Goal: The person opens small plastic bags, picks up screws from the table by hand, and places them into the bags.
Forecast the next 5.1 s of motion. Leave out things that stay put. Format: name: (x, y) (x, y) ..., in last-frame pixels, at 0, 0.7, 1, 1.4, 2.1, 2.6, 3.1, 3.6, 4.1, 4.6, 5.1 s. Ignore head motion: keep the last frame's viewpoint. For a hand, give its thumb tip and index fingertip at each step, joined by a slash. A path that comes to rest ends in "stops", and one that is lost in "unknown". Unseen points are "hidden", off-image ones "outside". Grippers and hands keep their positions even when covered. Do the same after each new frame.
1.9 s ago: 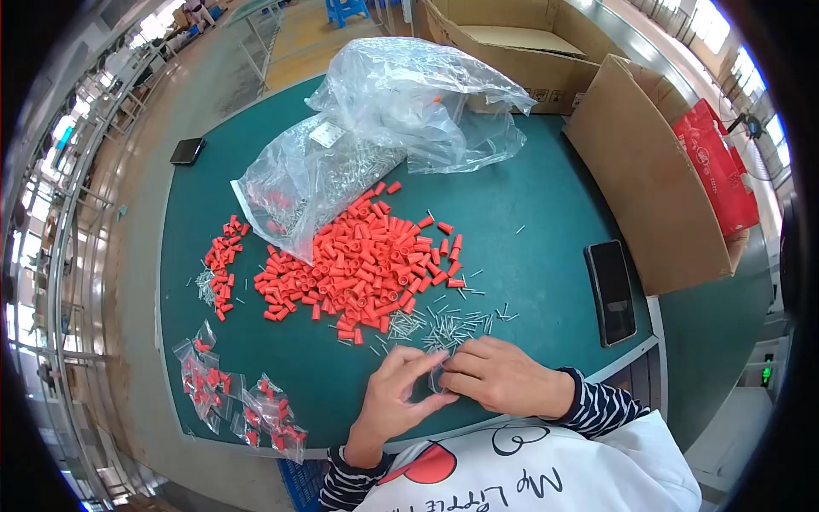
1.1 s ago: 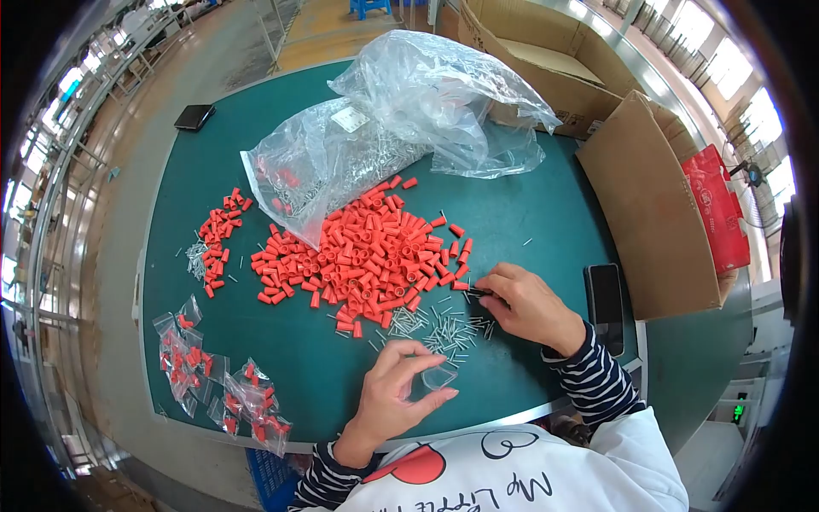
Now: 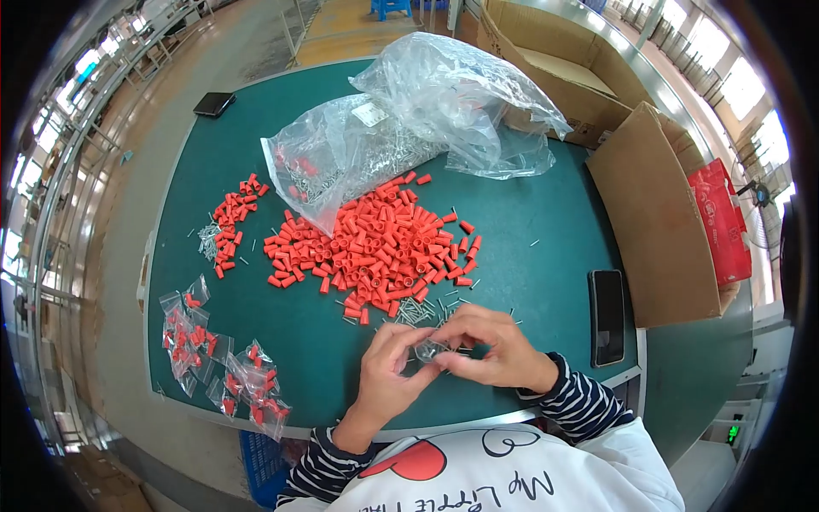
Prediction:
small clear zip bag: (429, 351) (432, 352) (428, 348) (428, 349) (426, 350) (428, 348) (430, 353) (423, 348) (419, 338) (419, 342) (415, 336)
pinch of red plastic caps: (463, 282) (452, 278) (455, 281) (451, 283) hidden hidden hidden hidden (403, 315) (416, 344) hidden
left hand: (444, 362)/(430, 328) (444, 366)/(431, 332) (443, 363)/(426, 330) (446, 362)/(429, 330) (444, 363)/(424, 329) (446, 357)/(430, 325) (451, 363)/(435, 329) (443, 358)/(424, 323) (433, 348)/(411, 317) (431, 350)/(417, 318) (416, 343)/(408, 322)
right hand: (446, 351)/(443, 338) (458, 292)/(458, 271) (462, 294)/(464, 277) (456, 295)/(459, 276) (449, 290)/(449, 279) (110, 72)/(99, 66) (77, 111)/(79, 105) (108, 108)/(110, 107) (417, 318)/(402, 312) (443, 332)/(415, 310) (434, 339)/(428, 332)

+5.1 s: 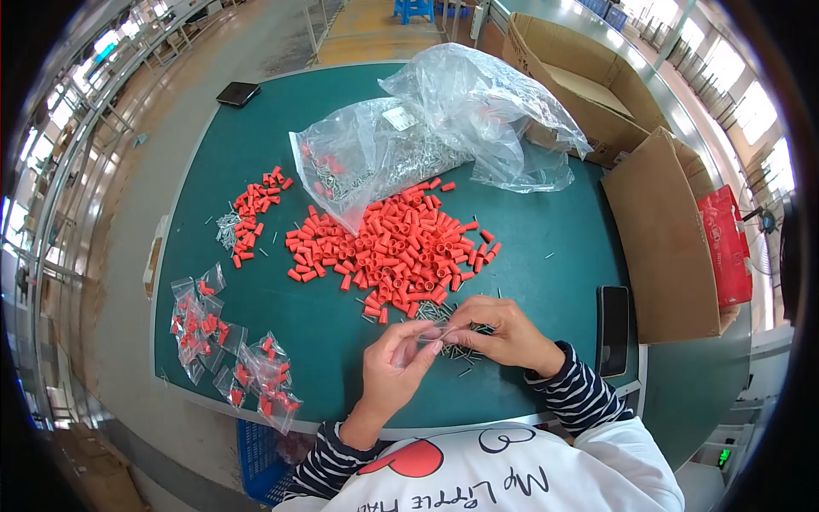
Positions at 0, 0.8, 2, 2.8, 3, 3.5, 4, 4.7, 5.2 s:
small clear zip bag: hidden hidden hidden (460, 348) (453, 345) (453, 348) (442, 343) stops
stack of empty clear bags: (402, 353) hidden (418, 361) (414, 351) (409, 350) (404, 350) stops
left hand: (435, 344)/(429, 324) (439, 345)/(436, 337) (414, 336)/(430, 317) (442, 344)/(439, 334) (439, 341)/(435, 327) (436, 341)/(438, 332) (439, 350)/(436, 343) stops
right hand: (453, 341)/(448, 334) (457, 344)/(456, 340) (431, 351)/(428, 340) (454, 327)/(451, 321) (448, 335)/(446, 334) (450, 332)/(448, 324) (447, 348)/(448, 342) (454, 336)/(460, 331) (453, 346)/(458, 340)

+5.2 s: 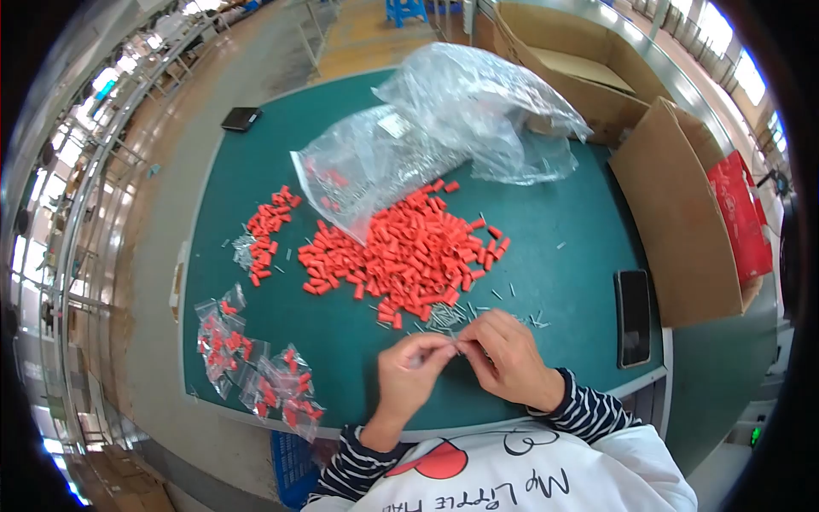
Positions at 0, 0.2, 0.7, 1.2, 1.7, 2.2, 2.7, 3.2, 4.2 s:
small clear zip bag: (456, 343) (450, 338) (459, 343) (456, 333) (469, 348) (481, 349) (483, 378) (478, 373) (466, 356)
stack of empty clear bags: (417, 358) (411, 362) (436, 369) (439, 371) (441, 372) (444, 373) (458, 387) (453, 383) (439, 370)
pinch of silver screws: hidden hidden hidden hidden hidden hidden (534, 317) (520, 323) (496, 326)
left hand: (452, 348)/(447, 340) (435, 340)/(433, 337) (450, 352)/(449, 349) (451, 354)/(450, 343) (454, 358)/(458, 354) (477, 372)/(471, 340) (489, 397)/(491, 356) (486, 386)/(480, 358) (476, 374)/(463, 340)
right hand: (463, 347)/(467, 340) (465, 344)/(468, 338) (468, 363)/(459, 348) (465, 353)/(463, 341) (481, 366)/(478, 358) (502, 368)/(497, 358) (502, 390)/(487, 382) (527, 328)/(525, 319) (500, 333)/(501, 325)

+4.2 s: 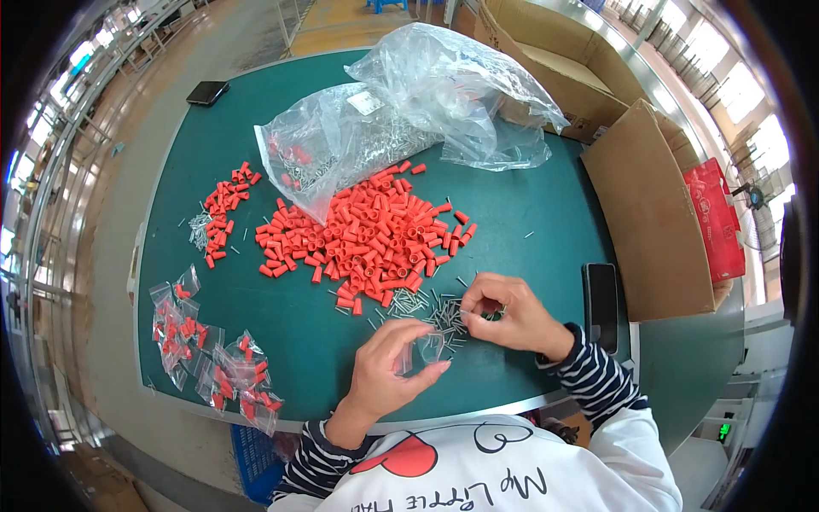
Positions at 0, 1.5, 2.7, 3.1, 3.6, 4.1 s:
stack of empty clear bags: (403, 360) (398, 355) (381, 343) (375, 333) hidden hidden
pinch of red plastic caps: hidden (431, 306) (431, 324) (426, 325) (450, 325) (438, 339)
left hand: (442, 364)/(428, 328) (432, 350)/(413, 316) (407, 319)/(407, 311) (406, 314)/(404, 310) (419, 335)/(412, 318) (428, 338)/(421, 333)
right hand: (467, 321)/(468, 313) (443, 311)/(430, 299) (442, 337)/(437, 318) (436, 333)/(434, 320) (460, 331)/(458, 320) (447, 344)/(447, 334)

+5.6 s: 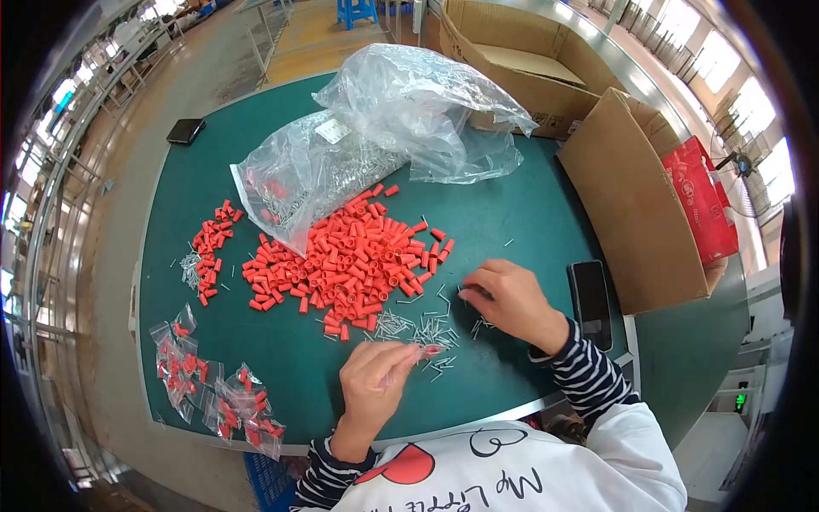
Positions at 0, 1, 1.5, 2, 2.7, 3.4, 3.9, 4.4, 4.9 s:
small clear zip bag: (430, 349) (428, 352) (427, 350) (423, 349) (420, 346) (412, 347) (260, 457) stops
stack of empty clear bags: hidden (392, 379) (390, 377) (369, 370) (368, 365) (374, 364) (358, 384) (363, 374) (369, 364)
left hand: (416, 355)/(413, 347) (417, 356)/(415, 346) (415, 355)/(413, 345) (403, 356)/(401, 351) (398, 350)/(395, 347) (396, 356)/(394, 351) (333, 342)/(351, 320) (381, 343)/(393, 324) (396, 343)/(398, 330)
right hand: (471, 295)/(472, 286) (448, 361)/(443, 353) (439, 362)/(435, 346) (434, 358)/(430, 344) (418, 338)/(418, 337) (403, 349)/(405, 346) (338, 381)/(326, 359) (390, 360)/(386, 348) (412, 335)/(410, 326)

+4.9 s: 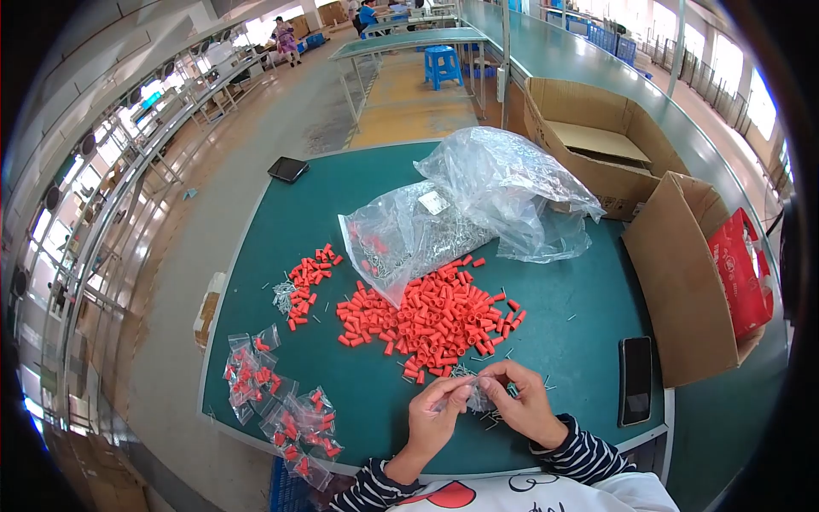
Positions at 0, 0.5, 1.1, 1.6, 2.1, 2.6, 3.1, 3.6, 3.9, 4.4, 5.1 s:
small clear zip bag: (480, 396) (487, 405) (472, 387) (479, 390) (481, 391) (499, 419) (488, 418) (484, 413) (471, 405) stops
pinch of silver screws: hidden hidden hidden hidden hidden hidden (501, 375) (495, 376) (496, 375) (490, 377) (483, 393)
left hand: (467, 388)/(470, 379) (473, 397)/(470, 393) (470, 402)/(465, 400) (469, 396)/(469, 396) (473, 400)/(471, 401) (497, 437)/(504, 402) (495, 432)/(496, 404) (488, 424)/(485, 398) (476, 417)/(471, 391) (472, 416)/(467, 390) (481, 415)/(473, 388)
right hand: (482, 384)/(481, 376) (484, 391)/(483, 384) (481, 402)/(482, 395) (487, 403)/(490, 399) (488, 413)/(484, 399) (519, 433)/(507, 423) (520, 426)/(510, 413) (506, 378)/(504, 373) (504, 375)/(504, 372) (498, 386)/(502, 378) (482, 402)/(483, 398)

